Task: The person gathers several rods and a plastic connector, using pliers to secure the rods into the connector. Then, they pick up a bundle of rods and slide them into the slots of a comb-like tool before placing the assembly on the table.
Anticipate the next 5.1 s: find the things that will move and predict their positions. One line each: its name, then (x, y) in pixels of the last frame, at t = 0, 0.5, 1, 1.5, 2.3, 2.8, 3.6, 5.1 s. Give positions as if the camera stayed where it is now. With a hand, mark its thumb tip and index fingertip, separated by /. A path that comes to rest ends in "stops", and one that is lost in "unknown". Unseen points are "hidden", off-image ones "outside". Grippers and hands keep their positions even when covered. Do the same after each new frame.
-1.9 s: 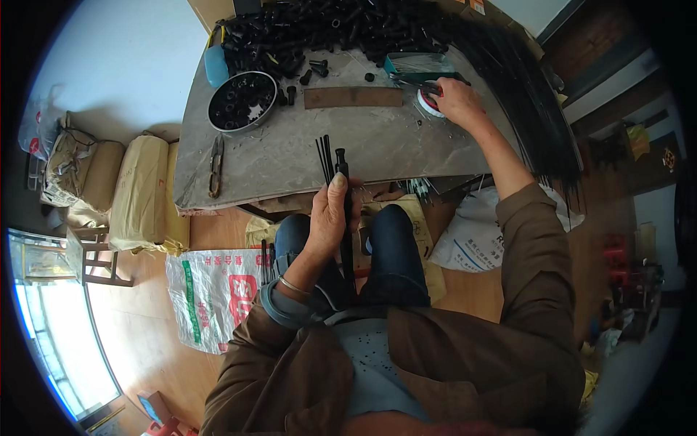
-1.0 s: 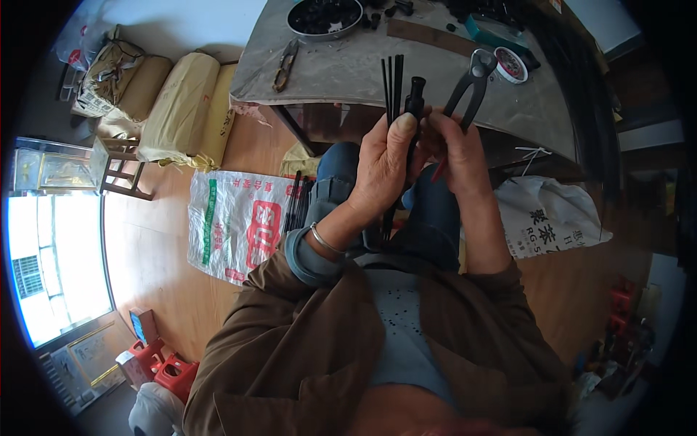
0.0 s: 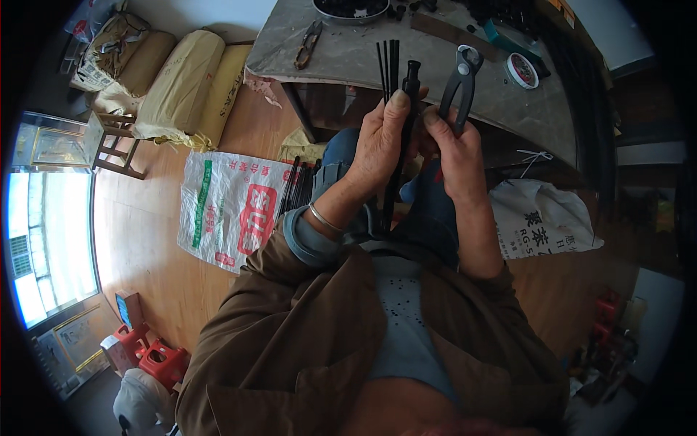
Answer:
red-handled pliers: (457, 107) (459, 105) (460, 105) (462, 107) (462, 109) (462, 109) (469, 146) (484, 183)
black rod bundle with connector: (399, 142) (399, 139) (399, 141) (400, 142) (401, 145) (402, 146) (396, 144) (414, 153)
left hand: (398, 91)/(425, 97) (403, 94)/(430, 99) (403, 94)/(432, 100) (405, 95)/(431, 101) (408, 96)/(431, 103) (406, 96)/(433, 97) (399, 90)/(429, 120) (425, 97)/(441, 131)
right hand: (431, 112)/(421, 120) (433, 110)/(423, 122) (433, 111)/(426, 124) (434, 112)/(427, 125) (436, 112)/(428, 126) (435, 112)/(428, 125) (464, 154)/(454, 148) (475, 197)/(473, 198)

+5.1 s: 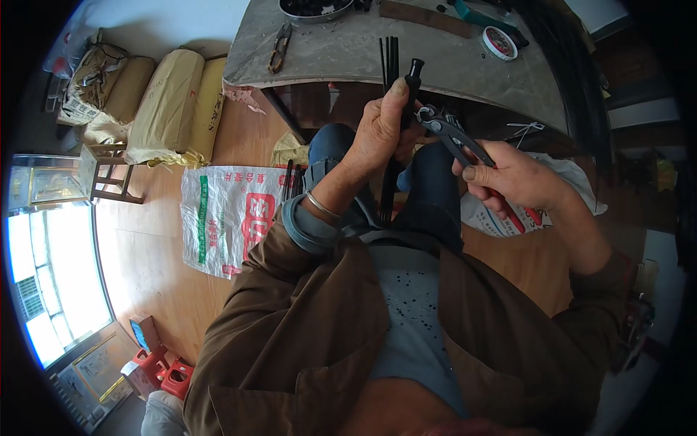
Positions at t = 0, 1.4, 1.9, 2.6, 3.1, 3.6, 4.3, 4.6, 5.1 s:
red-handled pliers: (470, 156) (465, 61) stops
black rod bundle with connector: (396, 136) (481, 139) (422, 136) (418, 169) (422, 151) (430, 128) (403, 120) stops
left hand: (398, 79)/(421, 111) (413, 117)/(418, 129) (445, 99)/(450, 90) (435, 154)/(433, 139) (447, 120)/(443, 118) (450, 85)/(443, 84) outside (313, 3)/outside (388, 40)/(411, 47)
right hand: (464, 172)/(463, 173) (538, 141)/(524, 140) (401, 138)/(415, 130) (432, 150)/(423, 138) (442, 122)/(432, 123) (450, 93)/(447, 103) (414, 92)/(411, 88) (408, 86)/(402, 85) (402, 81)/(395, 84)

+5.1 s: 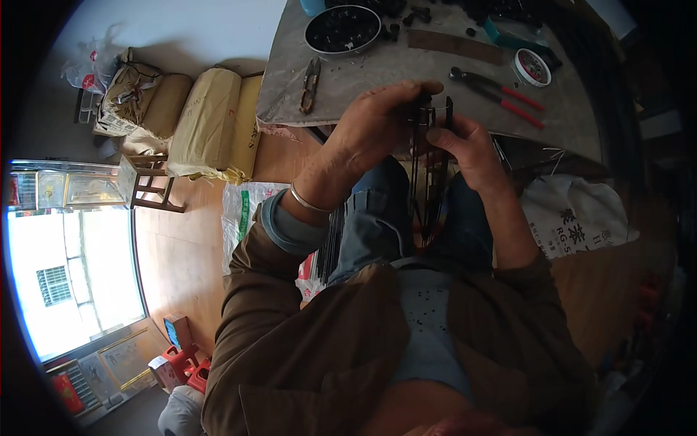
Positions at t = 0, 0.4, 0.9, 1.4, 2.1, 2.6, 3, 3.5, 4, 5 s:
black rod bundle with connector: (428, 169) (434, 182) (436, 184) (438, 182) (440, 191) (446, 197) (431, 179) (426, 178) (421, 191) (409, 188)
small black plastic cap: (423, 99) (435, 112) (443, 112) (439, 114) (442, 127) (451, 139) (441, 108) (425, 119) (419, 136) (404, 130)
left hand: (414, 90)/(439, 93) (423, 100)/(443, 103) (435, 110)/(442, 106) (438, 124)/(444, 107) (441, 134)/(446, 115) (443, 147)/(459, 125) (431, 103)/(432, 94) (432, 129)/(426, 113) (436, 151)/(432, 145) (374, 123)/(413, 149)
right hand: (431, 131)/(424, 131) (433, 142)/(427, 141) (437, 140)/(430, 140) (457, 133)/(443, 142) (443, 147)/(437, 147) (443, 163)/(438, 162) (430, 128)/(436, 139) (433, 141)/(431, 144) (427, 152)/(418, 160) (430, 127)/(434, 151)

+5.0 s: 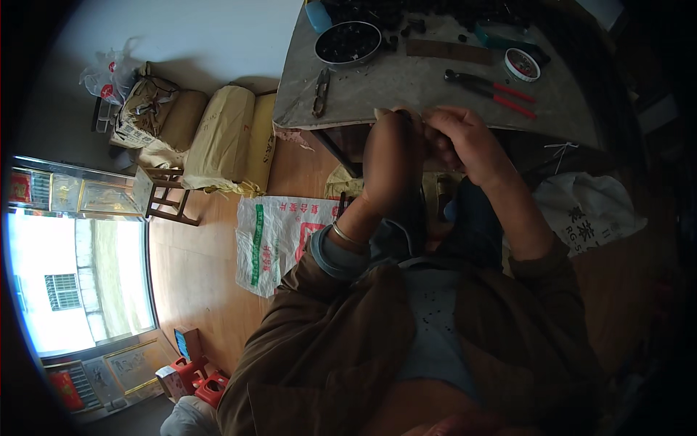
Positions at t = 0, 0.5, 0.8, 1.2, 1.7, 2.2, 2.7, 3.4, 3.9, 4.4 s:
red-handled pliers: (490, 92) (490, 92) (490, 92) (483, 88) (497, 89) (459, 133) (447, 172) (457, 192) (476, 187) (459, 201)
black rod bundle with connector: (412, 169) (408, 166) (410, 166) (404, 159) (402, 174) (400, 176) (398, 172) (400, 186) (414, 196) (402, 207)
small black plastic cap: (403, 117) (400, 116) (404, 118) (403, 121) (396, 124) (398, 126) (394, 141) (390, 152) hidden hidden
left hand: (377, 110)/(413, 135) (381, 109)/(416, 130) (383, 111)/(416, 129) (369, 103)/(415, 126) (368, 103)/(413, 133) (370, 104)/(411, 124) (373, 113)/(407, 135) (371, 127)/(405, 146) (404, 127)/(425, 147) (393, 129)/(426, 157)
right hand: (426, 114)/(432, 135) (426, 108)/(426, 117) (422, 114)/(428, 112) (489, 91)/(496, 89) (493, 111)/(498, 108) (491, 142)/(493, 126) (463, 194)/(453, 183) (463, 214)/(462, 214) (492, 218)/(489, 210) (462, 204)/(461, 226)

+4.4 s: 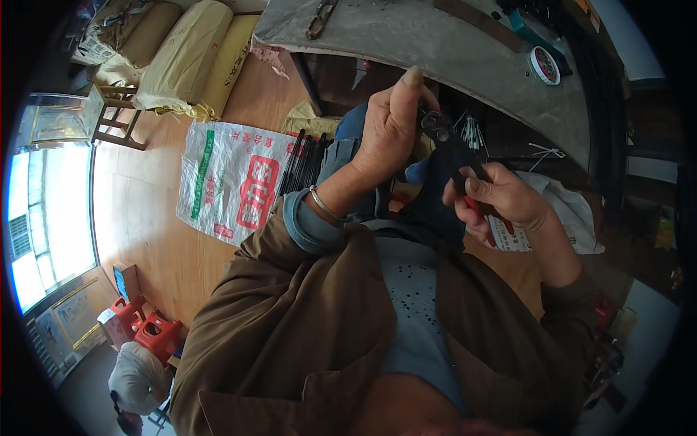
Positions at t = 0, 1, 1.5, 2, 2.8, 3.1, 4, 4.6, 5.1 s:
red-handled pliers: (463, 174) (520, 80) (531, 43) (551, 44) (446, 65) (445, 62) (450, 65) (483, 145) (469, 164)
black rod bundle with connector: (396, 163) (401, 122) (410, 109) (418, 125) (367, 150) (359, 151) (357, 163) (352, 153) (381, 163)
small black plastic cap: hidden (391, 90) (394, 89) (407, 96) (389, 79) (383, 80) (386, 81) hidden hidden
left hand: (415, 73)/(436, 115) (375, 54)/(407, 95) (382, 55)/(410, 92) (390, 61)/(421, 99) (374, 79)/(397, 64) (368, 77)/(394, 63) (372, 79)/(398, 65) (356, 53)/(406, 92) (399, 65)/(424, 113)
right hand: (468, 180)/(456, 201) (527, 93)/(533, 81) (538, 56)/(543, 57) (551, 54)/(556, 59) (408, 73)/(398, 80) (401, 74)/(392, 80) (398, 77)/(392, 82) (453, 151)/(440, 146) (446, 174)/(436, 177)

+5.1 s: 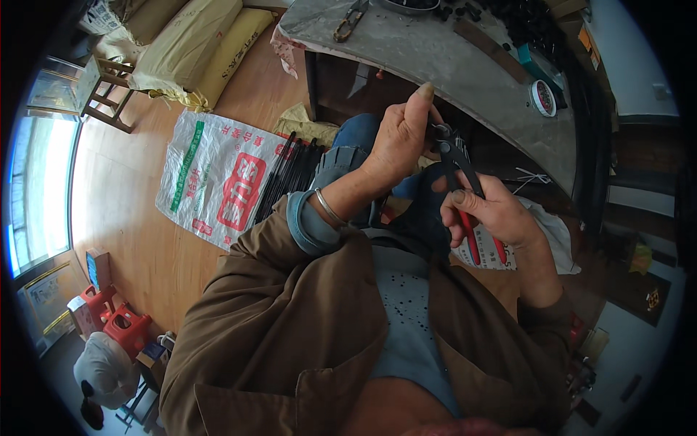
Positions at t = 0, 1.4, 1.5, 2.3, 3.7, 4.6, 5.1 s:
red-handled pliers: (464, 183) (482, 174) (480, 172) (486, 93) (502, 110) stops
black rod bundle with connector: (399, 174) (400, 176) (402, 176) (209, 76) (273, 165) hidden hidden
bunch of loose black rods: hidden hidden hidden hidden (596, 125) (571, 44) outside
left hand: (427, 84)/(438, 132) (432, 87)/(441, 131) (433, 87)/(441, 131) (130, 28)/(148, 27) (279, 128)/(270, 125) (613, 73)/(600, 85) outside
right hand: (454, 191)/(441, 193) (471, 184)/(472, 188) (469, 183)/(469, 184) (475, 96)/(497, 93) (603, 125)/(605, 131) (578, 101)/(586, 93) (492, 24)/(482, 32)

